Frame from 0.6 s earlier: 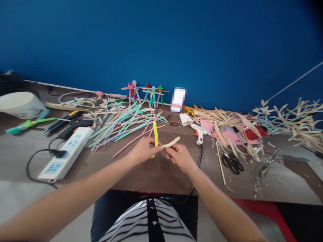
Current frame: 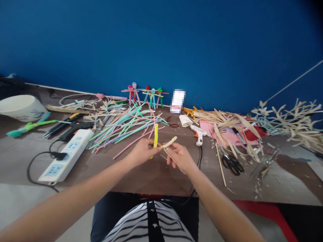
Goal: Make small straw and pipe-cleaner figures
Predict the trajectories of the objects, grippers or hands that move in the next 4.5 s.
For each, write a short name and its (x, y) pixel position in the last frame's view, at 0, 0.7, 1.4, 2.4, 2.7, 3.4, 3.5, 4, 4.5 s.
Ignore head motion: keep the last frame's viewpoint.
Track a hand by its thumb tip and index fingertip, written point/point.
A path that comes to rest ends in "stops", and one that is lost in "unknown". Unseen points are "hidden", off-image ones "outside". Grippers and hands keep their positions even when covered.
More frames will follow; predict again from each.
yellow and cream pipe-cleaner figure: (157, 146) (162, 156) (165, 153) (158, 147) (160, 148) (159, 150) (158, 148) (162, 152) (163, 157)
left hand: (162, 148)/(162, 148) (171, 162)/(168, 163) (172, 156)/(168, 156) (162, 149)/(162, 149) (161, 154)/(161, 155) (163, 155)/(163, 154) (163, 152)/(162, 151) (162, 155)/(159, 157) unknown
right hand: (166, 148)/(163, 148) (169, 156)/(167, 154) (175, 146)/(171, 151) (171, 157)/(166, 152) (172, 158)/(170, 161) (166, 149)/(165, 150) (165, 151)/(163, 154) (172, 162)/(169, 163) (169, 155)/(167, 155)

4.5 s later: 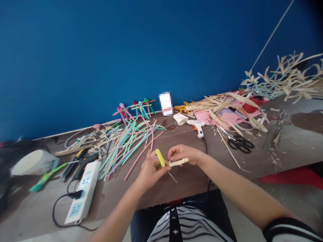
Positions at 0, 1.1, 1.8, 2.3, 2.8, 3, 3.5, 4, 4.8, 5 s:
yellow and cream pipe-cleaner figure: (165, 163) (161, 158) (164, 163) (162, 159) (167, 164) (169, 168) (161, 158) (164, 158) (159, 166) (162, 161)
right hand: (169, 160)/(169, 160) (174, 166)/(172, 168) (168, 161)/(169, 164) (171, 165)/(171, 168) (171, 164)/(170, 163) (171, 170)/(172, 170) (166, 157)/(168, 164) (173, 166)/(174, 167) (166, 165)/(167, 167) (171, 164)/(170, 165)

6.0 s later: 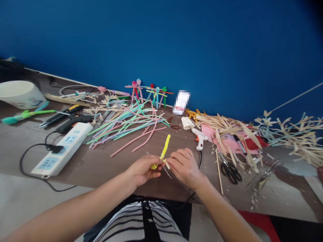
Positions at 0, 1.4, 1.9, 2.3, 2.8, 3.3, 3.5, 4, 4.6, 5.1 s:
right hand: (170, 164)/(167, 163) (164, 156)/(164, 155) (167, 164)/(163, 157) (167, 166)/(163, 163) (167, 166)/(165, 164) (167, 163)/(165, 163) (166, 160)/(165, 159) (165, 162)/(162, 160) (165, 159)/(165, 161) (173, 158)/(170, 149)

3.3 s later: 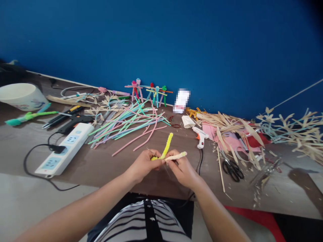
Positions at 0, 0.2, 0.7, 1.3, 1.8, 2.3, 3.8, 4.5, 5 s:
yellow and cream pipe-cleaner figure: (164, 157) (163, 156) (162, 156) (163, 154) (160, 151) (161, 153) (164, 155) (159, 151) (159, 151)
left hand: (166, 162)/(163, 161) (165, 160)/(162, 160) (165, 160)/(162, 161) (164, 158)/(162, 158) (163, 155)/(160, 156) (164, 157)/(161, 159) (162, 160)/(164, 160) (161, 155)/(158, 154) (162, 156)/(158, 157)
right hand: (168, 161)/(165, 161) (167, 159)/(165, 157) (165, 160)/(163, 159) (166, 157)/(166, 159) (174, 156)/(170, 147) (167, 160)/(164, 156) (167, 157)/(167, 159) (167, 149)/(165, 148) (166, 157)/(165, 158)

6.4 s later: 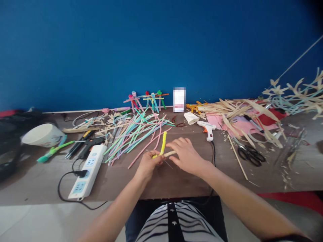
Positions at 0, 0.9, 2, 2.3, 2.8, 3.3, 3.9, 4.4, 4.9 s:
yellow and cream pipe-cleaner figure: (162, 153) (139, 156) (144, 132) (165, 137) (166, 137) (167, 134) (167, 135) (142, 131) (145, 134)
pink pipe cleaner: (159, 136) (158, 139) (184, 114) (194, 148) (195, 153) (193, 157) (186, 160) (178, 149) (177, 146)
left hand: (165, 156)/(163, 157) (142, 157)/(142, 155) (147, 134)/(148, 133) (167, 140)/(169, 137) (168, 139)/(168, 138) (169, 136)/(172, 132) (167, 139)/(168, 136) (144, 134)/(145, 131) (147, 135)/(148, 131)
right hand: (170, 157)/(166, 149) (159, 144)/(154, 138) (187, 128)/(184, 126) (190, 139)/(187, 136) (185, 137)/(185, 132) (183, 141)/(181, 139) (182, 157)/(175, 158) (192, 156)/(195, 164) (223, 138)/(222, 137)

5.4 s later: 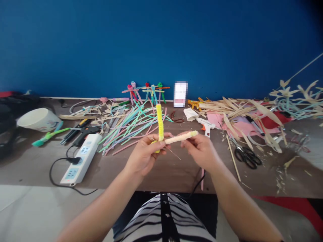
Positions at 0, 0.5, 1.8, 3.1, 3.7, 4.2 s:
yellow and cream pipe-cleaner figure: (163, 140) (166, 146) (160, 140) (171, 144) (170, 144) (168, 141)
pink pipe cleaner: (197, 151) (193, 163) (186, 168) (185, 179) (185, 179) (189, 176)
white hot glue gun: (206, 125) (206, 125) (209, 126) (194, 133) (193, 133) (208, 122)
left hand: (167, 144)/(166, 140) (170, 151)/(169, 145) (162, 143)/(162, 142) (174, 147)/(174, 147) (172, 147)/(173, 147) (170, 143)/(171, 144)
right hand: (182, 141)/(176, 137) (178, 148)/(174, 146) (211, 131)/(215, 130) (201, 143)/(200, 134) (201, 142)/(199, 134) (210, 128)/(210, 125)

